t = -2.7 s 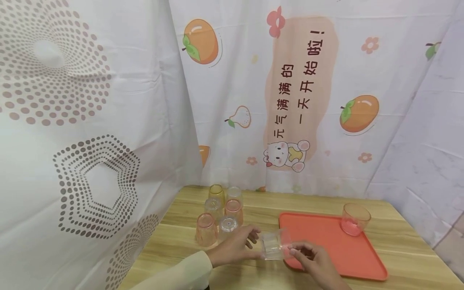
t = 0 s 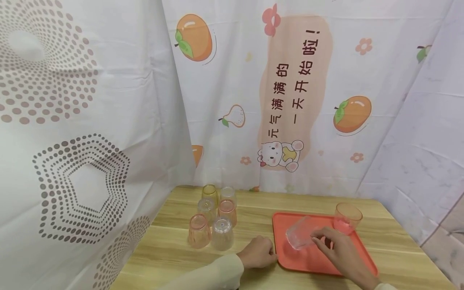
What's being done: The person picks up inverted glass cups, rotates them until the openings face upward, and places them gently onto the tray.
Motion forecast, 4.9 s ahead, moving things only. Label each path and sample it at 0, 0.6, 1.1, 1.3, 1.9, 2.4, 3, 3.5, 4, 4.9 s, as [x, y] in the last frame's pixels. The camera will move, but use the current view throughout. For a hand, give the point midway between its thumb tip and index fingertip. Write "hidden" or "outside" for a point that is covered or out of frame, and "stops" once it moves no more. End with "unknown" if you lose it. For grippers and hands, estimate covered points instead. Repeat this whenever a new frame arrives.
clear glass cup: [301, 233] [308, 231] [316, 232] [320, 232] [331, 232] [339, 234] [348, 237] [355, 241] [357, 242] [358, 243]
right hand: [312, 241] [319, 240] [328, 239] [331, 239] [342, 240] [349, 241] [356, 242] [360, 245] [361, 246] [332, 253]

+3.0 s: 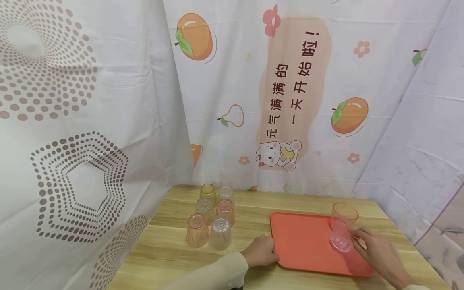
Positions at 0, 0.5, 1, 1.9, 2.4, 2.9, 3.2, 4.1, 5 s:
clear glass cup: [345, 236] [351, 240] [354, 241] stops
right hand: [353, 242] [357, 244] [358, 245] [329, 252] [319, 259] [307, 263] [301, 264] [286, 274] [282, 273]

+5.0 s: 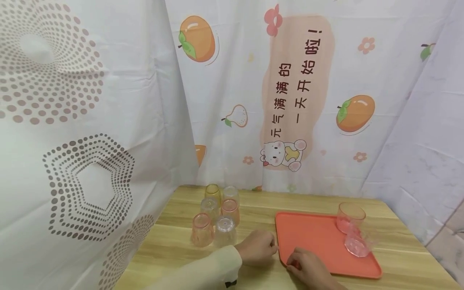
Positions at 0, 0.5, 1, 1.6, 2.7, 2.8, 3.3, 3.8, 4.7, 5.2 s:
clear glass cup: [225, 232] [225, 232] [225, 232] [225, 232] [226, 234] [226, 234] [226, 235] [228, 237] [230, 237] [233, 238]
left hand: [273, 254] [259, 237] [237, 228] [230, 230] [230, 228] [230, 228] [229, 231] [230, 232] [232, 233] [234, 235]

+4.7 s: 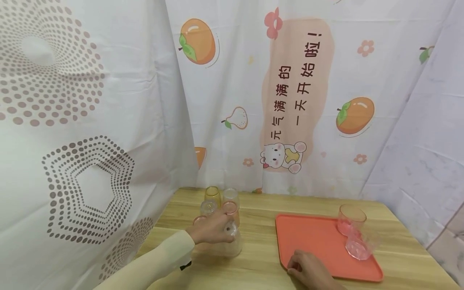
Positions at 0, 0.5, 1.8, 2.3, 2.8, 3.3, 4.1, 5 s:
clear glass cup: [231, 239] [234, 240] [243, 241] [246, 241] [250, 241] [254, 239] [260, 239] [284, 236]
left hand: [232, 236] [234, 237] [243, 241] [247, 238] [250, 237] [254, 236] [259, 238] [266, 248]
right hand: [288, 277] [288, 276] [288, 276] [288, 276] [285, 272] [282, 268] [280, 258] [296, 245]

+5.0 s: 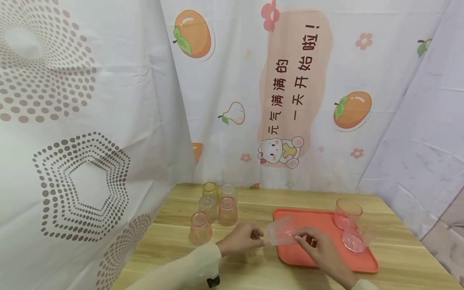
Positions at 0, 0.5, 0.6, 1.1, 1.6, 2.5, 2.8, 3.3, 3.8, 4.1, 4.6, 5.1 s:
clear glass cup: [281, 231] [296, 234] [297, 234] [311, 235] [321, 239] [334, 243] [337, 245] [342, 247] [344, 249] stops
left hand: [264, 243] [265, 253] [267, 254] [273, 257] [274, 258] stops
right hand: [294, 240] [307, 243] [309, 243] [321, 244] [330, 248] [341, 255] [343, 256] [345, 259] [349, 260] stops

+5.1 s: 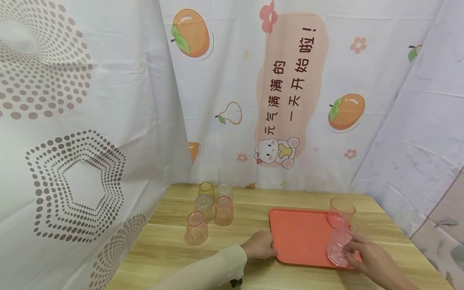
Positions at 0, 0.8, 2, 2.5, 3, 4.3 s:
left hand: [273, 259] [272, 258] [271, 258] [271, 258] [270, 256] [223, 220]
right hand: [346, 260] [330, 251] [297, 261] [288, 264] [283, 268] [282, 269]

